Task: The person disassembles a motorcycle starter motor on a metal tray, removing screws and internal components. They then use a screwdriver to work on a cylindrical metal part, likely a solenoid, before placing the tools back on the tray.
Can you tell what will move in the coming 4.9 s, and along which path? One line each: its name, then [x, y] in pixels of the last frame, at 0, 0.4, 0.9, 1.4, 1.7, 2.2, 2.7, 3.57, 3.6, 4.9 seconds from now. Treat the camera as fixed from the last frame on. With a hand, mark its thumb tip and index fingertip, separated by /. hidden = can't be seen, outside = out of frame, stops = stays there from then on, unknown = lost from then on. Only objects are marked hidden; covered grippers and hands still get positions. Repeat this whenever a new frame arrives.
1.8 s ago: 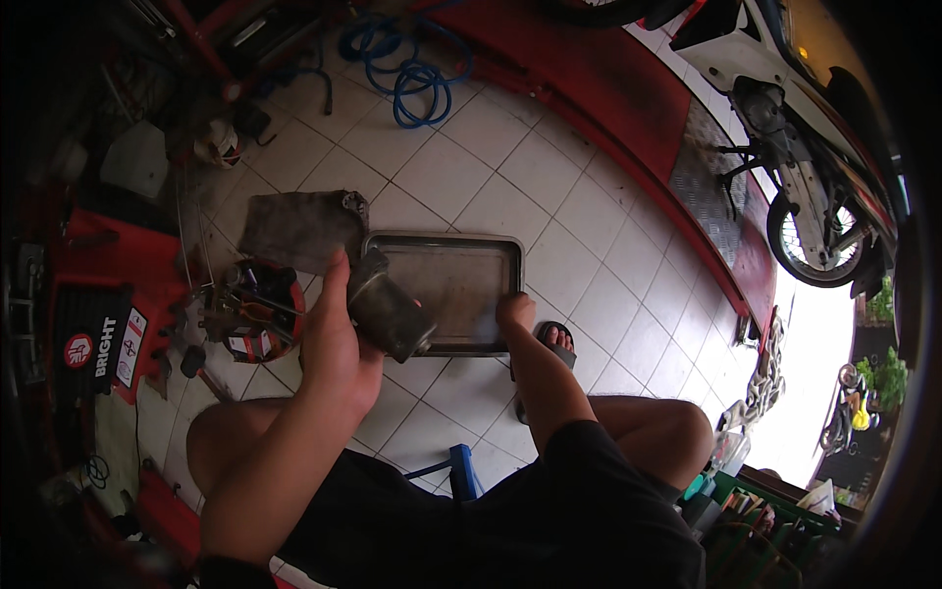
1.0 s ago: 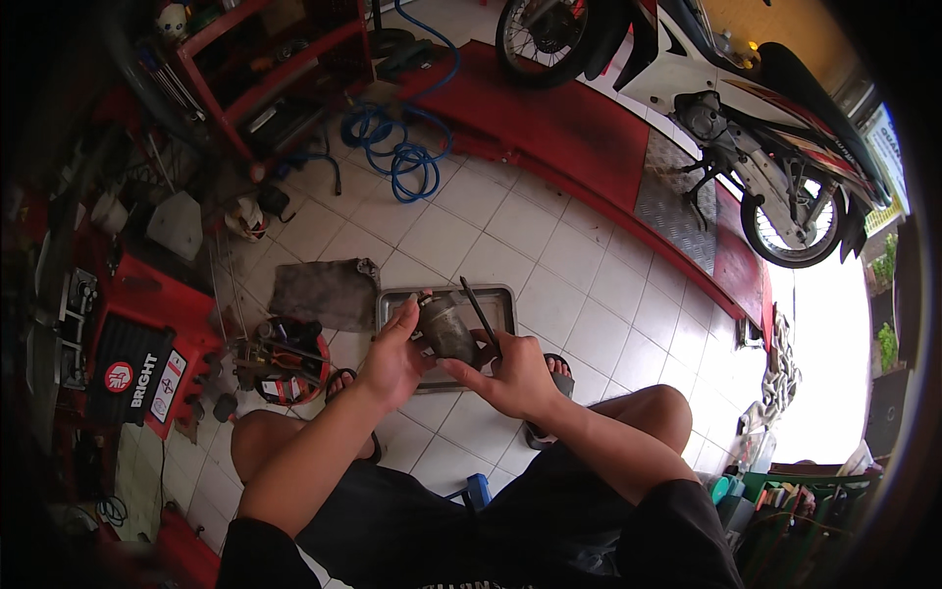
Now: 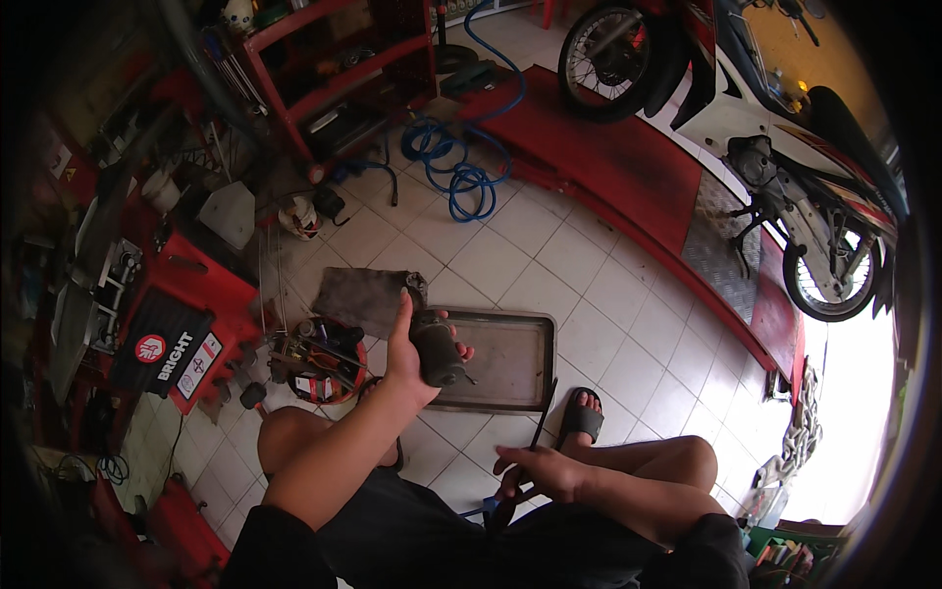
dark cylindrical starter motor: [436, 349] [440, 353] [453, 368] [452, 367] [452, 368] [447, 356] [423, 327] [460, 387] [460, 388] [471, 393]
long screwdriver with dark red handle: [525, 459] [533, 439] [503, 450] [500, 443] [500, 440] [497, 412] [498, 389] [490, 461] [492, 461] [484, 467]
left hand: [401, 292]/[445, 316] [415, 293]/[449, 319] [445, 311]/[462, 332] [443, 311]/[459, 332] [443, 310]/[457, 333] [441, 307]/[445, 320] [438, 293]/[428, 304] [491, 357]/[475, 362] [491, 356]/[476, 362] [493, 354]/[491, 364]
right hand: [507, 437]/[497, 459] [514, 441]/[501, 454] [504, 449]/[487, 472] [502, 448]/[485, 469] [500, 447]/[485, 467] [504, 433]/[495, 448] [500, 401]/[494, 403] [475, 468]/[483, 466] [473, 467]/[483, 467] [478, 474]/[490, 469]

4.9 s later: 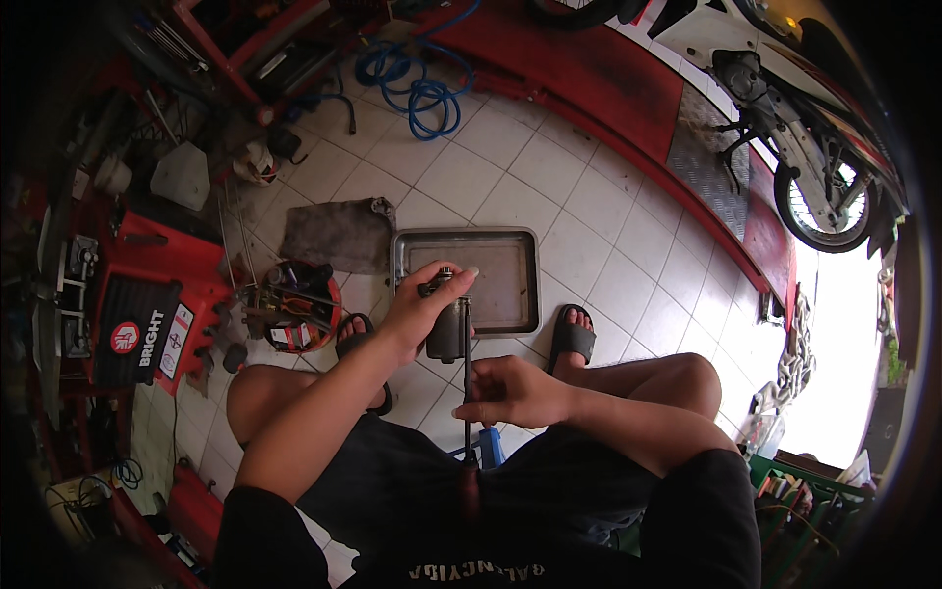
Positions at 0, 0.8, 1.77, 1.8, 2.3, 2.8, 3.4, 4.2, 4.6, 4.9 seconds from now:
dark cylindrical starter motor: [445, 320] [443, 318] [436, 316] [436, 317] [436, 321] [436, 319] [430, 312] [428, 311] [437, 305] [446, 309]
long screwdriver with dark red handle: [468, 403] [466, 395] [460, 397] [457, 397] [452, 397] [453, 395] [458, 394] [477, 389] [514, 308] [510, 309]
left hand: [465, 272]/[464, 284] [460, 272]/[460, 277] [459, 276]/[456, 273] [458, 276]/[456, 275] [455, 280]/[456, 280] [456, 279]/[456, 280] [448, 270]/[449, 275] [428, 254]/[442, 269] [433, 246]/[445, 268] [446, 250]/[459, 270]
right hand: [461, 412]/[475, 405] [451, 430]/[449, 419] [451, 417]/[447, 409] [452, 418]/[448, 410] [448, 418]/[444, 408] [442, 413]/[445, 411] [446, 421]/[462, 420] [464, 398]/[471, 414] [484, 327]/[481, 298] [485, 320]/[484, 306]

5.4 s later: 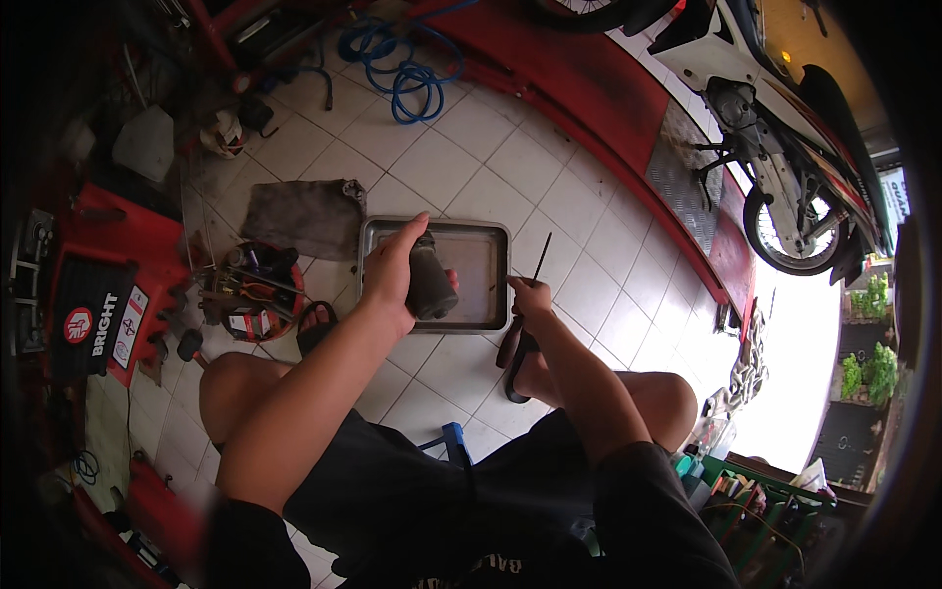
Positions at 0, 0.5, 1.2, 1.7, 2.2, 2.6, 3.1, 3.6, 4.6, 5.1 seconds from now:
dark cylindrical starter motor: [427, 278] [422, 259] [438, 249] [461, 266] [384, 258] [383, 254] [382, 256] [382, 252] [385, 256] [413, 287]
long screwdriver with dark red handle: [525, 302] [516, 314] [527, 277] [523, 259] [480, 337] [474, 339] [473, 340] [474, 339] [466, 340] [460, 376]
left hand: [424, 212]/[427, 237] [408, 187]/[417, 217] [397, 191]/[430, 209] [434, 214]/[444, 203] [366, 194]/[391, 217] [363, 189]/[387, 212] [363, 191]/[385, 211] [359, 191]/[387, 207] [369, 196]/[390, 208] [416, 233]/[428, 243]
right hand: [507, 279]/[508, 285] [508, 292]/[509, 303] [489, 294]/[493, 279] [478, 298]/[471, 287] [498, 351]/[476, 376] [490, 363]/[476, 387] [490, 361]/[478, 387] [489, 362]/[478, 386] [483, 360]/[462, 378] [453, 404]/[445, 400]

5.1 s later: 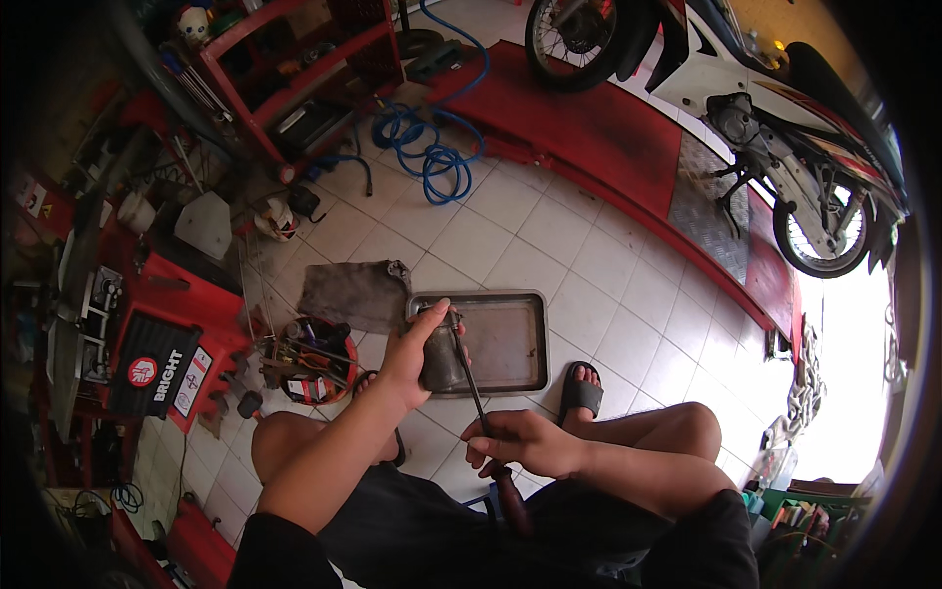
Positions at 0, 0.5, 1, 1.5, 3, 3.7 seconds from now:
dark cylindrical starter motor: [440, 350] [457, 380] stops
long screwdriver with dark red handle: [484, 426] [477, 446] [478, 450] [484, 448] stops
left hand: [439, 304]/[452, 312] [458, 335]/[478, 340] stops
right hand: [476, 450]/[473, 447] [470, 472]/[492, 468] [474, 476]/[470, 473] [471, 492]/[480, 474] [477, 484]/[474, 470] [475, 466]/[467, 455]

